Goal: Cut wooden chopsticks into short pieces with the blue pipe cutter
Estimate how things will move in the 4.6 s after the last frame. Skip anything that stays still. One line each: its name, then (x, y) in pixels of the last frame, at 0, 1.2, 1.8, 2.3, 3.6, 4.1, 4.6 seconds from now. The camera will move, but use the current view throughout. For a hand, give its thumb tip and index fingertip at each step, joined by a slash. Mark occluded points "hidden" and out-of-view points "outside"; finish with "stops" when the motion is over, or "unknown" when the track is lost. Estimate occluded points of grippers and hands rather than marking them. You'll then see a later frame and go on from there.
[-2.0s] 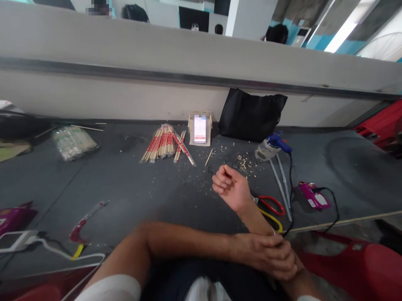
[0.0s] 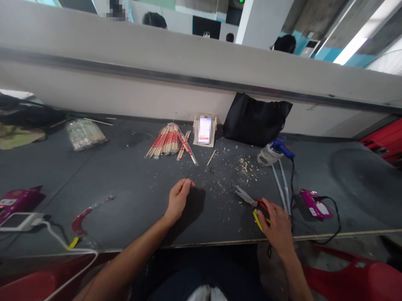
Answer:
red and yellow handled scissors: (256, 205) (266, 199) (263, 205) stops
short wooden stick: (211, 158) hidden (187, 158) stops
left hand: (193, 178)/(193, 187) (211, 160)/(214, 156) (188, 161)/(188, 159) (187, 158)/(187, 158) (188, 155)/(186, 158) stops
right hand: (258, 210)/(260, 199) (262, 205)/(267, 202) (228, 148)/(237, 141) (207, 165)/(212, 154) (215, 154)/(223, 150) (226, 151)/(234, 147) (201, 179)/(199, 171)

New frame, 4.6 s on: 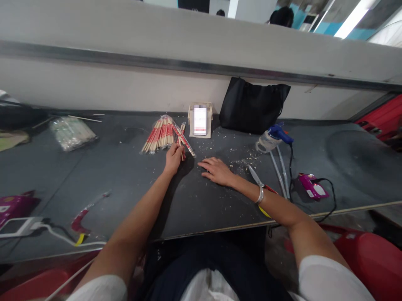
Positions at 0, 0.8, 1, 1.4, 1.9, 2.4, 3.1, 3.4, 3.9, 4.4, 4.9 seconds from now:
short wooden stick: (181, 150) (181, 152) (181, 152) (181, 151) (182, 150) (185, 145) (210, 161) (209, 160) (203, 161) stops
left hand: (183, 146)/(182, 150) (184, 147)/(182, 150) (184, 146)/(183, 151) (185, 146)/(182, 151) (185, 146)/(183, 151) (186, 147)/(189, 150) (208, 162)/(208, 162) (205, 159)/(204, 160) (201, 151)/(199, 157) (195, 147)/(194, 153) (193, 146)/(186, 139)
right hand: (200, 171)/(197, 163) (230, 159)/(229, 159) (234, 150)/(232, 149) (217, 147)/(217, 146) (231, 149)/(228, 152) (205, 169)/(210, 176) (214, 157)/(213, 160) (212, 159)/(212, 162) (206, 164)/(207, 170) stops

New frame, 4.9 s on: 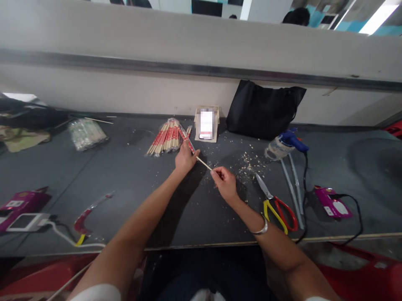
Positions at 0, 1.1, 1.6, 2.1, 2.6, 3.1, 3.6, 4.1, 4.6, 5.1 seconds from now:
short wooden stick: (205, 165) (199, 169) (199, 169) (199, 169) (202, 165) (225, 160) (223, 151) stops
bag of red-wrapped chopsticks: (167, 137) (164, 128) (166, 129) (169, 131) (169, 137) stops
pair of wooden chopsticks: hidden hidden hidden hidden hidden (202, 160) (225, 164) (228, 164) (227, 160) (223, 166)
pair of wooden chopsticks: (188, 133) (188, 133) (176, 136) (181, 138) (182, 142) stops
clear and red plastic wrapper: hidden hidden hidden hidden hidden (202, 160) (225, 164) (228, 164) (221, 165) (211, 169)
left hand: (198, 151)/(191, 143) (161, 136)/(162, 133) (176, 135)/(157, 128) (170, 137)/(163, 138) (162, 138)/(165, 137) (208, 158)/(205, 160) (223, 173)/(216, 173) (223, 173)/(220, 180) (219, 168)/(216, 175) (211, 171)/(202, 178)
right hand: (211, 171)/(211, 175) (206, 175)/(207, 180) (206, 175)/(207, 180) (206, 175)/(207, 180) (210, 171)/(208, 175) (221, 164)/(221, 163) (229, 158)/(225, 157) (229, 158)/(224, 161) (216, 168)/(213, 166) (241, 157)/(231, 160)

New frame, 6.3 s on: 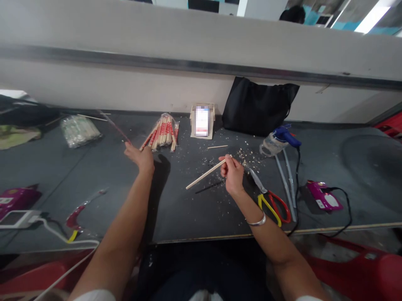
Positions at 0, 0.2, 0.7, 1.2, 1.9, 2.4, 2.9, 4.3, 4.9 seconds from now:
pair of wooden chopsticks: (207, 174) (207, 174) (211, 182) (213, 184) (214, 183) (227, 179) (223, 179) (228, 175) (230, 172)
pair of wooden chopsticks: hidden hidden hidden hidden (175, 140) (221, 156) (221, 159) (217, 162) (225, 171)
clear and red plastic wrapper: (117, 129) (117, 127) (191, 157) (183, 163) (173, 172) (181, 183) (191, 196) (183, 192) (159, 168)
left hand: (147, 148)/(130, 140) (148, 147)/(130, 138) (180, 146)/(176, 155) (174, 135)/(170, 133) (182, 148)/(179, 153) (212, 174)/(204, 178) (213, 173)/(209, 179) (204, 169)/(198, 175) (165, 145)/(160, 149)
right hand: (226, 152)/(219, 160) (226, 152)/(219, 160) (225, 153)/(221, 165) (222, 154)/(219, 166) (223, 153)/(220, 165) (239, 145)/(230, 149) (222, 153)/(218, 157) (230, 150)/(227, 153) (242, 146)/(238, 157)

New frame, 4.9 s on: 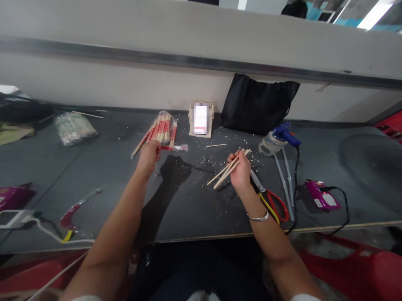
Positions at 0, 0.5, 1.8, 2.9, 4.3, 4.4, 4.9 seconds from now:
clear and red plastic wrapper: (156, 167) (175, 163) (188, 200) (185, 206) (166, 168) (168, 163) (171, 166)
left hand: (162, 144)/(157, 148) (172, 147)/(169, 150) (211, 173)/(206, 177) (211, 169)/(206, 176) (166, 140)/(160, 140) (167, 138)/(162, 139) (173, 142)/(169, 143)
right hand: (240, 145)/(236, 156) (229, 145)/(229, 157) (231, 147)/(232, 153) (230, 146)/(226, 151) (236, 144)/(234, 155) (235, 144)/(233, 155) (230, 145)/(229, 156)

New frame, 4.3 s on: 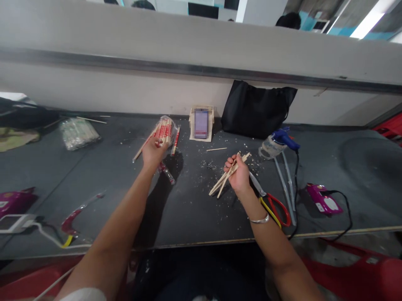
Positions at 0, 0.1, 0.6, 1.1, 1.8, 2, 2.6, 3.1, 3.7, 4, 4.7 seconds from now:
pair of wooden chopsticks: (227, 176) (227, 175) (225, 177) (225, 178) (227, 176) (224, 178) (211, 189) (219, 188) (231, 176) (230, 176) (217, 192)
pair of wooden chopsticks: (176, 140) (176, 140) (176, 140) (181, 140) (219, 171) (217, 167) (217, 159) (213, 167) (215, 156) (219, 154) (190, 153)
clear and red plastic wrapper: (166, 172) (169, 167) (172, 170) (172, 186) (180, 222) (187, 218) (188, 216) (184, 215) (165, 203) (157, 181) (201, 163)
left hand: (167, 145)/(161, 144) (168, 143)/(164, 144) (174, 146)/(170, 147) (179, 157)/(177, 161) (211, 186)/(207, 192) (208, 181)/(204, 188) (206, 174)/(202, 181) (208, 177)/(202, 184) (170, 163)/(165, 167) (149, 153)/(144, 158) (198, 151)/(198, 162)
right hand: (236, 148)/(234, 159) (235, 148)/(233, 159) (230, 149)/(229, 160) (226, 151)/(227, 161) (229, 151)/(228, 155) (227, 153)/(225, 157) (208, 163)/(209, 168) (222, 153)/(218, 160) (240, 147)/(237, 155) (240, 148)/(237, 155) (210, 159)/(209, 167)

